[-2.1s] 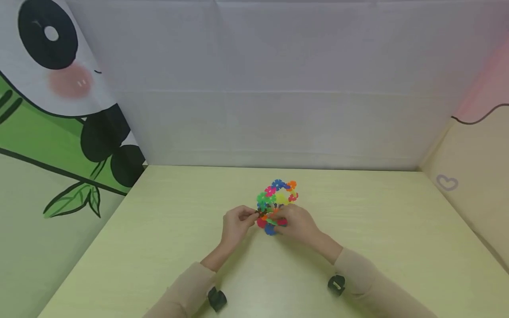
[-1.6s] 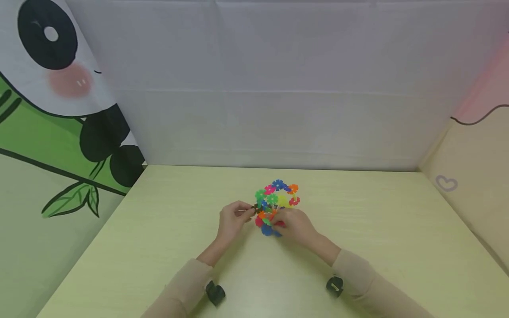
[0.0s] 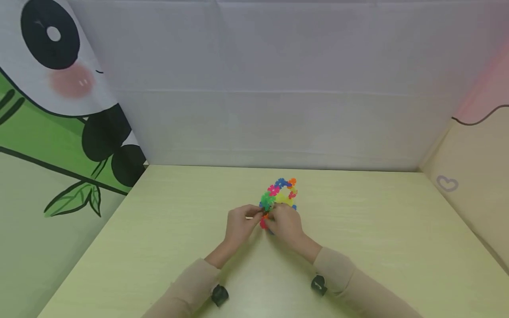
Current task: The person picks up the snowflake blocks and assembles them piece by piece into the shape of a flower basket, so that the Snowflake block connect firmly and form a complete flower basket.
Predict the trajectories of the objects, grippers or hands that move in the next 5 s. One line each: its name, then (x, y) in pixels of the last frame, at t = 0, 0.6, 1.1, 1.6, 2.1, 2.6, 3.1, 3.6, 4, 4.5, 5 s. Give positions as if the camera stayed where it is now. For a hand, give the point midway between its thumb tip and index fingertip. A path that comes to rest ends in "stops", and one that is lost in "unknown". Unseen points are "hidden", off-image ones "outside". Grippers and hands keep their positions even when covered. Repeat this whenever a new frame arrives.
multicolored snowflake block basket body: (278, 214) (277, 212) (277, 213) (275, 216) (272, 229) stops
arched snowflake block basket handle: (280, 183) (277, 180) (276, 182) (274, 183) (276, 186) (278, 188) (279, 189) (278, 194) (278, 193) (283, 192) (285, 191)
left hand: (256, 211) (256, 210) (256, 210) (254, 212) (249, 212) (249, 210) (248, 208) (245, 209) (245, 209) (248, 203) (251, 203)
right hand: (260, 221) (261, 221) (262, 221) (259, 222) (294, 198) (290, 205) (288, 211) (284, 221) (284, 218) (287, 218) (287, 215)

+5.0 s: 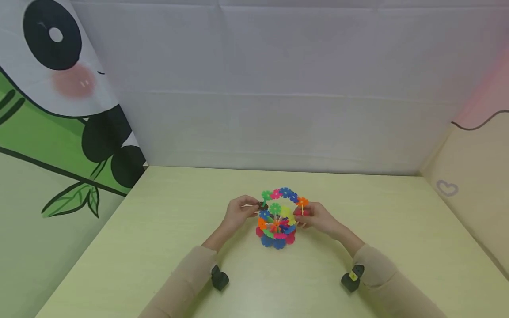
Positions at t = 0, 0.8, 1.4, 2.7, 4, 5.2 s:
multicolored snowflake block basket body: (276, 230) (276, 230) (276, 230) (276, 230) (279, 229) (280, 214)
arched snowflake block basket handle: (285, 193) (281, 195) (281, 196) (278, 194) (284, 195) (279, 178)
right hand: (287, 216) (290, 225) (286, 227) (286, 217) (277, 234) (266, 217)

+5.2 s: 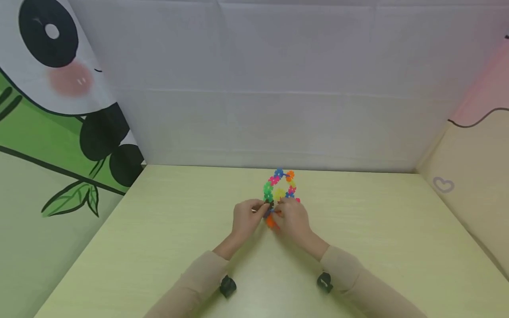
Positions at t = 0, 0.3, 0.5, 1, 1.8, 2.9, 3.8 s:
right hand: (267, 213) (266, 212) (266, 214) (268, 217) (269, 209) (271, 213) (291, 193)

